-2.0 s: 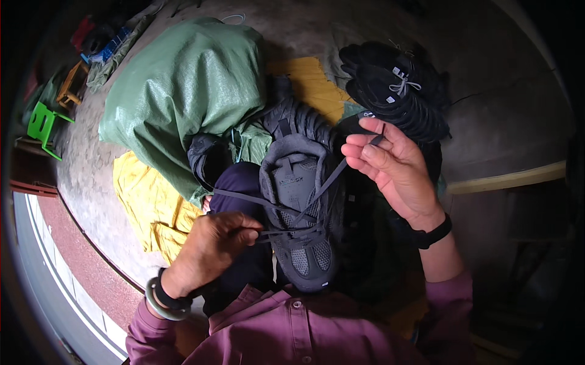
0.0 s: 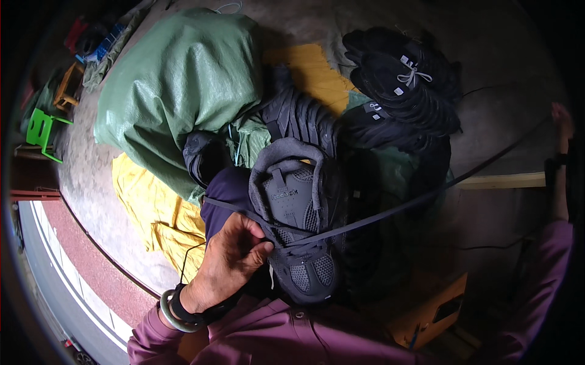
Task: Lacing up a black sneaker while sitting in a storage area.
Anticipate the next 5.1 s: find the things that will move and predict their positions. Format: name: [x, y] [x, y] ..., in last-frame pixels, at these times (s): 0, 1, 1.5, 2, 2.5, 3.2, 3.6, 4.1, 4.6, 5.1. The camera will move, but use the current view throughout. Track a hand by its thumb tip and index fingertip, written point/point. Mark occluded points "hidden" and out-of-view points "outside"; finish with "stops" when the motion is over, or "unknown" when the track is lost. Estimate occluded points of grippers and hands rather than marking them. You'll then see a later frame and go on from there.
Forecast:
black sneaker: [294, 221] [298, 225] [302, 226] [302, 226] [297, 231] [287, 232] [288, 231] [286, 234] [294, 237] [292, 234]
dark flat shoelace: [302, 241] [295, 240] [312, 242] [315, 242] [306, 250] [279, 242] [276, 241] [280, 250] [288, 254] [257, 236]
left hand: [271, 247]/[258, 236] [218, 231]/[218, 224] [299, 229]/[311, 217] [309, 232]/[319, 224] [297, 231]/[302, 225] [255, 247]/[250, 225] [197, 248]/[199, 248] [232, 286]/[217, 275] [267, 268]/[250, 260] [204, 295]/[194, 292]

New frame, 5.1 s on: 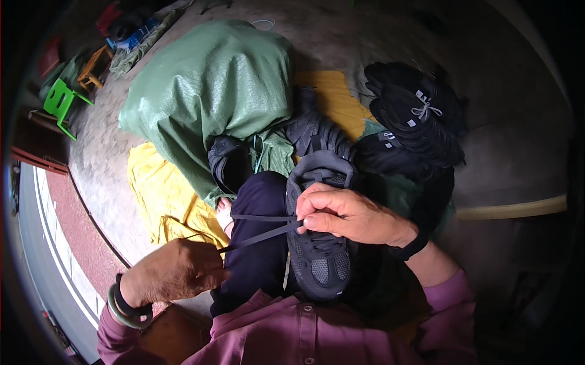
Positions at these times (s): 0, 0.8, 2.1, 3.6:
dark flat shoelace: [289, 226] [284, 257] [309, 243] [314, 244]
left hand: [227, 279]/[216, 276] [208, 287]/[209, 278] [277, 231]/[281, 226] [303, 242]/[298, 212]
right hand: [304, 226]/[301, 227] [307, 242]/[300, 238] [321, 237]/[319, 228] [321, 237]/[316, 231]

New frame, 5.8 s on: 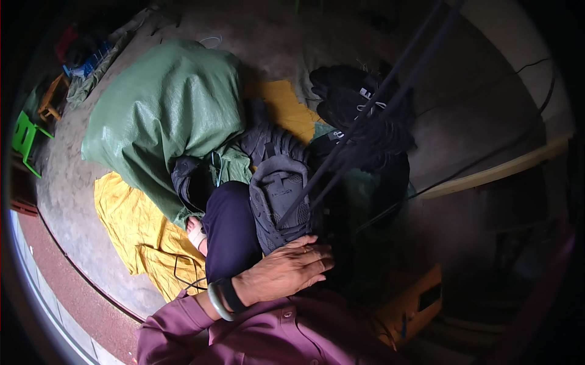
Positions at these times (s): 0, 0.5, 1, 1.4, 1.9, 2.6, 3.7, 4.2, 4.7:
black sneaker: [284, 221] [294, 225] [295, 224] [278, 228] [290, 222] [288, 221] [288, 221] [291, 219] [297, 219]
dark flat shoelace: hidden [314, 192] [294, 220] [272, 227] [285, 223] [287, 227] [284, 228] [287, 227] [299, 229]
left hand: [323, 275]/[330, 262] [310, 186]/[319, 181] [194, 190]/[208, 195] [161, 238]/[167, 238] [212, 234]/[214, 225] [264, 233]/[257, 232] [239, 232]/[235, 232] [249, 219]/[254, 209] [285, 219]/[292, 207]

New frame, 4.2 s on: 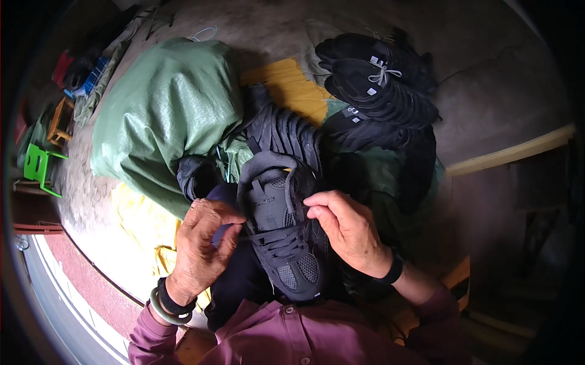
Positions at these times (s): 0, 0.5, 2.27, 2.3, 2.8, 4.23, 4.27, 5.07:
dark flat shoelace: [277, 236] [292, 237] [282, 242] [282, 242] [282, 237] [286, 239] stops
left hand: [236, 228]/[238, 218] [277, 225]/[281, 213] [252, 215]/[252, 205] [252, 216]/[254, 207] [266, 228]/[263, 214] [275, 229]/[272, 218] stops
right hand: [315, 209]/[312, 202] [311, 220]/[317, 218] [303, 215]/[298, 196] [300, 216]/[296, 200] [291, 220]/[293, 215] [303, 225]/[305, 225] [303, 225]/[305, 224] [307, 220]/[309, 220]

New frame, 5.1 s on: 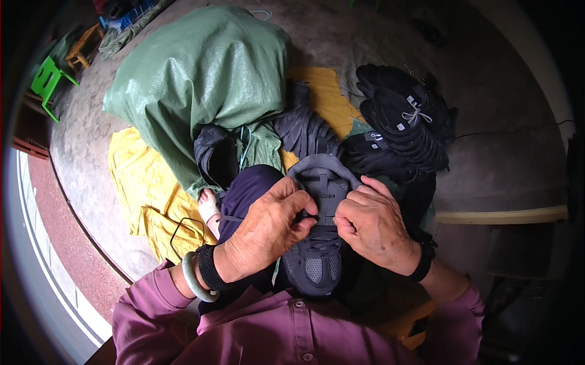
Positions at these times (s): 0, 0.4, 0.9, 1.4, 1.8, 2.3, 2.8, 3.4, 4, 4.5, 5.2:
dark flat shoelace: [322, 234] [322, 233] [322, 234] [319, 236] [316, 237] [318, 232] [308, 221] [312, 224] [317, 232] [320, 226] [320, 224]
left hand: [307, 223]/[313, 211] [309, 224]/[314, 211] [308, 224]/[313, 213] [307, 221]/[312, 200] [306, 221]/[310, 204] [308, 222]/[306, 212] [195, 171]/[195, 162] [241, 208]/[243, 194] [273, 214]/[277, 204] [283, 217]/[281, 214] [282, 219]/[280, 217]
right hand: [342, 221]/[346, 221] [344, 224]/[346, 226] [343, 219]/[346, 221] [340, 221]/[342, 224] [332, 221]/[335, 223] [332, 220]/[333, 216] [341, 209]/[340, 204] [344, 266]/[348, 252] [372, 261]/[383, 253] [369, 221]/[362, 216] [377, 212]/[377, 200]

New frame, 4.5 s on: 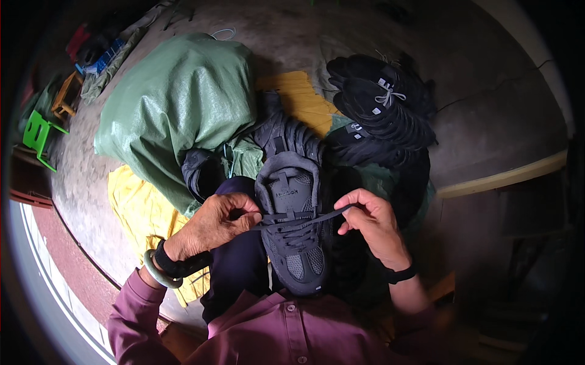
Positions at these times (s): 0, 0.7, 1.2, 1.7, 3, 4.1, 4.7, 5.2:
dark flat shoelace: [295, 224] [293, 222] [283, 225] [266, 225] [219, 267] [270, 224] stops
left hand: [259, 221]/[258, 218] [258, 223]/[258, 222] [218, 227]/[218, 225] [164, 226]/[166, 222] [198, 291]/[195, 282] [247, 245]/[252, 222] [260, 236]/[258, 235] [261, 235]/[261, 228]
right hand: [345, 211]/[336, 207] [349, 200]/[344, 188] [334, 205]/[325, 201] [315, 224]/[307, 207] [220, 240]/[182, 218] [291, 221]/[292, 218] [291, 225]/[288, 218] [286, 229]/[296, 226]

